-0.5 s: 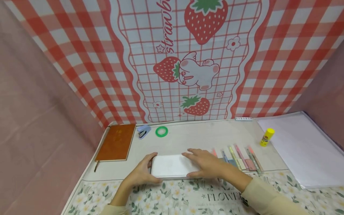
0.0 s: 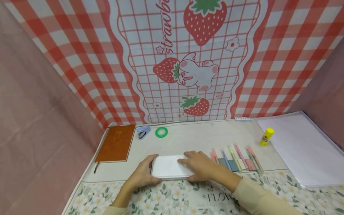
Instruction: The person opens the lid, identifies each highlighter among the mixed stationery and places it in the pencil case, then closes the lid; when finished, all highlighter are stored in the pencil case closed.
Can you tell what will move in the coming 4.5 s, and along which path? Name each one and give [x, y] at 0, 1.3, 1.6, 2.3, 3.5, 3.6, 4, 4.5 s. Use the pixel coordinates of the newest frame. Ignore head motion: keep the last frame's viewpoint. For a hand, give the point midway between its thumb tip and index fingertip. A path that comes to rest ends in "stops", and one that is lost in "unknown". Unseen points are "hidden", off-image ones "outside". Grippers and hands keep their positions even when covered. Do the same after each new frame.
purple highlighter: [217, 168] [217, 168] [217, 168] [217, 168] [218, 170] [217, 170] [209, 139] [173, 150]
left hand: [160, 167] [156, 161] stops
right hand: [181, 170] [184, 151] [186, 135] [186, 133] [209, 156] [209, 155] [208, 142] [172, 149]

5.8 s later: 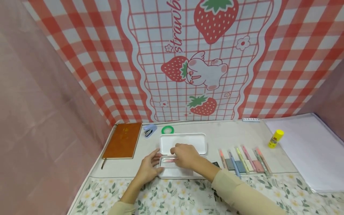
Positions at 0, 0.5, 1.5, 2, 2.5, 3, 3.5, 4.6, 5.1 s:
peach highlighter: [224, 161] [224, 161] [224, 166] [217, 140] [183, 145] [168, 159] hidden [173, 161] [173, 161]
right hand: [173, 157] [211, 146] [221, 152] [213, 138] [181, 144] [168, 159] [167, 162] [219, 142] [228, 152]

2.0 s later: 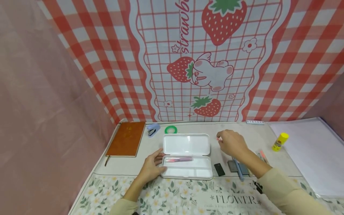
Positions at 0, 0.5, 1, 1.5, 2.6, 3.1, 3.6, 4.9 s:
peach highlighter: [221, 141] [188, 145] [172, 158] hidden [178, 161] stops
blue highlighter: [239, 169] [239, 169] [239, 169] [239, 169] [239, 169] [239, 169] [239, 164] [168, 154]
right hand: [217, 139] [184, 144] [171, 159] [170, 161] [223, 144] [232, 154] [230, 151] [167, 155]

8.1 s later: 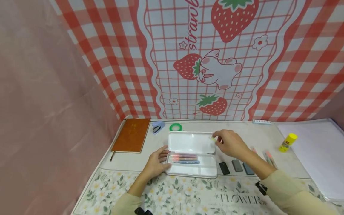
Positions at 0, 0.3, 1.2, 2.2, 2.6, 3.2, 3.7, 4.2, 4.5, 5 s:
yellow highlighter: [217, 139] [190, 146] [174, 156] [184, 156] stops
pink highlighter: [254, 152] [254, 152] [254, 152] [254, 152] [254, 152] [260, 163] [246, 149] [202, 149] [194, 154] [196, 163]
right hand: [213, 140] [189, 147] [174, 156] [231, 140] [252, 146] [251, 151] [235, 141] [197, 147] [189, 153] [191, 163]

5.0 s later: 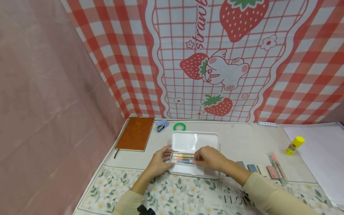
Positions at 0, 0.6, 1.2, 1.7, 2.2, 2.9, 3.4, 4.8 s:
green highlighter: [276, 168] [276, 168] [276, 168] [276, 168] [283, 176] [261, 150] [213, 148] [205, 160]
right hand: [194, 163] [197, 156] [253, 148] [269, 156] [271, 162] [256, 150] [211, 148] [205, 154]

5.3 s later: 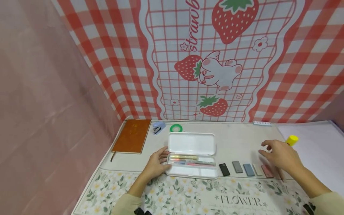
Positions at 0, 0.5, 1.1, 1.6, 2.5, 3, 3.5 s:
orange highlighter: [280, 172] [278, 167] [271, 156] [224, 152] [199, 158] stops
right hand: [259, 150] [272, 158] [263, 153] [216, 148] [194, 157] [199, 145] [205, 136]

